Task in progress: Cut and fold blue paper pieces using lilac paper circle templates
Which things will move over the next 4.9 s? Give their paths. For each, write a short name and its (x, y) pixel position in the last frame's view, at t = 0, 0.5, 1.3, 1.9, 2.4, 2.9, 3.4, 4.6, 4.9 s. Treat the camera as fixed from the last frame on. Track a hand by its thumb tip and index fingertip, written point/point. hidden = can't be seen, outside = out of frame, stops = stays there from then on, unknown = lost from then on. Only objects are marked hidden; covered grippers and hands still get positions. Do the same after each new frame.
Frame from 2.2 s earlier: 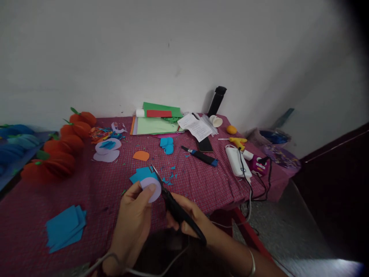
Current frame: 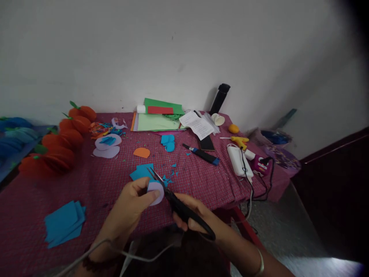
black-handled scissors: (180, 205) (181, 206) (186, 206) (193, 208) (189, 184) (180, 184) stops
lilac paper circle template: (155, 192) (154, 194) (154, 198) (157, 200) (154, 191) (166, 136) (173, 136) (186, 126) (184, 127)
rounded blue paper cutout: (164, 184) (163, 185) (164, 190) (164, 193) (168, 173) (171, 158) (173, 145) (169, 137) (167, 139)
left hand: (161, 191)/(158, 194) (161, 192)/(158, 193) (161, 200)/(159, 198) (160, 202)/(161, 202) (158, 194)/(157, 194) (172, 138)/(170, 138) (173, 134)/(172, 135) (170, 130)/(168, 130) (158, 136)/(156, 138)
right hand: (191, 229)/(167, 198) (185, 226)/(170, 200) (190, 229)/(173, 201) (195, 225)/(178, 198) (196, 196)/(185, 178) (187, 156)/(183, 153) (174, 134)/(174, 137) (187, 123)/(188, 127) (184, 125)/(184, 129)

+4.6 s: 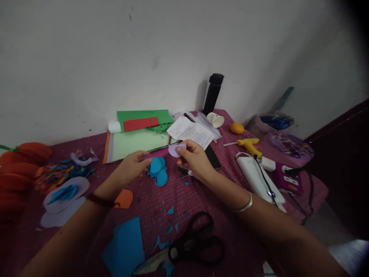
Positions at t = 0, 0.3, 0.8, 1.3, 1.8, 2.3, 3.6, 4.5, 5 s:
lilac paper circle template: (176, 150) (172, 156) (184, 227) (191, 221) hidden hidden hidden hidden (182, 224)
blue paper square: (128, 242) (128, 242) (127, 246) (129, 243) (138, 260) (155, 242) (147, 227) (158, 228) (143, 231)
thin bunch of blue paper squares: hidden hidden hidden hidden hidden hidden hidden (154, 208) (162, 201)
left hand: (154, 159)/(152, 157) (132, 184)/(131, 184) (113, 274)/(126, 239) (115, 261)/(115, 257) (132, 273)/(126, 274) (146, 261)/(151, 235) (138, 233)/(141, 230) (155, 241)/(150, 250) (141, 236)/(134, 238)
right hand: (176, 147)/(179, 150) (171, 153)/(174, 156) (183, 225)/(174, 224) (192, 217)/(181, 213) (151, 251)/(146, 233) (153, 231)/(152, 230) (153, 255)/(143, 214) (159, 215)/(164, 214) (169, 201)/(165, 195)

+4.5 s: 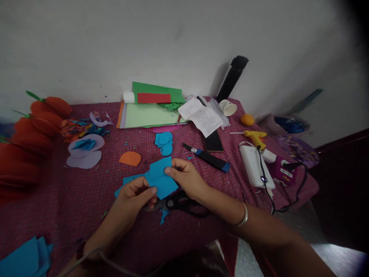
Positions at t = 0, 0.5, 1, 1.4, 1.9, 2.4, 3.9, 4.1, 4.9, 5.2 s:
blue paper square: (161, 182) (148, 182) (151, 181) (150, 190) (148, 186) (147, 184) (142, 193) (142, 193) (145, 187) (146, 186)
thin bunch of blue paper squares: (161, 164) (168, 161) (159, 191) (169, 197) (165, 198) (159, 199) (165, 209) (165, 208) (163, 208) (161, 207)
left hand: (158, 188)/(153, 194) (148, 182)/(142, 184) (146, 186)/(128, 199) (143, 189)/(152, 178) (147, 183)/(150, 177) (150, 183)/(147, 182) (129, 199)/(145, 186) (127, 204)/(146, 190) (140, 193)/(148, 191) (143, 192)/(146, 190)
right hand: (165, 168)/(168, 171) (174, 162)/(171, 157) (154, 186)/(155, 179) (158, 183)/(163, 183) (156, 183)/(161, 185) (151, 187)/(159, 190) (153, 194)/(158, 191) (153, 195)/(159, 191) (152, 194)/(156, 190) (149, 193)/(156, 190)

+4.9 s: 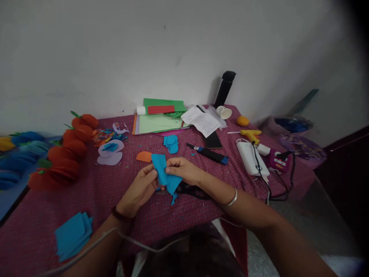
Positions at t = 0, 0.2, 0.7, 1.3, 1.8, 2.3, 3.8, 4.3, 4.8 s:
blue paper square: (160, 168) (160, 168) (153, 174) (157, 175) (155, 179) (160, 172) (161, 172) (164, 166) (165, 166)
thin bunch of blue paper squares: (174, 183) (172, 182) (173, 172) (172, 181) (171, 184) (168, 188) (169, 181) (171, 178) (171, 178)
left hand: (158, 171)/(162, 173) (159, 171)/(160, 172) (149, 172)/(148, 174) (159, 177)/(166, 173) (154, 176)/(153, 175) (159, 175)/(160, 171) (159, 168)/(164, 162) (165, 172)/(165, 163) (165, 172)/(165, 163)
right hand: (165, 171)/(168, 173) (164, 170)/(168, 173) (171, 156)/(169, 169) (166, 163)/(169, 174) (165, 169)/(165, 176) (160, 181)/(162, 177) (160, 175)/(162, 170) (163, 169)/(163, 169) (162, 168)/(162, 168)

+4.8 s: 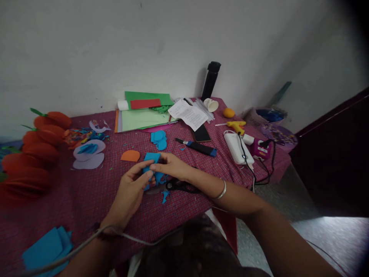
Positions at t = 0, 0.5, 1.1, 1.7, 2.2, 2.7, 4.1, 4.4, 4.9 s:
blue paper square: (152, 165) (150, 165) (151, 163) (155, 152) (149, 167) (129, 164) (147, 170) stops
thin bunch of blue paper squares: (160, 177) (159, 175) (157, 175) (162, 165) (155, 183) (157, 171) (156, 178) stops
left hand: (153, 171)/(152, 162) (155, 173)/(152, 160) (154, 173)/(149, 173) (134, 170)/(131, 165) (150, 173)/(150, 172) (131, 166)/(129, 163) (147, 169)/(148, 170) (145, 170)/(148, 170) (152, 172)/(152, 168)
right hand: (148, 167)/(150, 167) (149, 167)/(151, 165) (149, 172)/(152, 166) (157, 155)/(167, 157) (150, 175)/(152, 173) (159, 163)/(153, 154) (155, 168)/(157, 170) (156, 168)/(157, 170) (154, 170)/(156, 173)

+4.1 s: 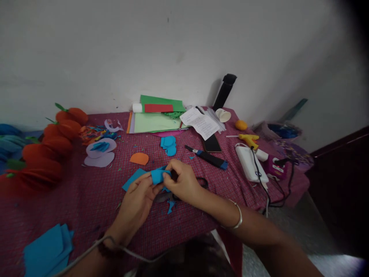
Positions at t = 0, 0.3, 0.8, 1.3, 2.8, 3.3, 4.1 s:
left hand: (158, 176)/(159, 177) (156, 176)/(159, 176) (164, 179)/(163, 175) (165, 180)/(162, 179) (157, 173)/(156, 177) (159, 174)/(157, 177) (166, 182)/(162, 175)

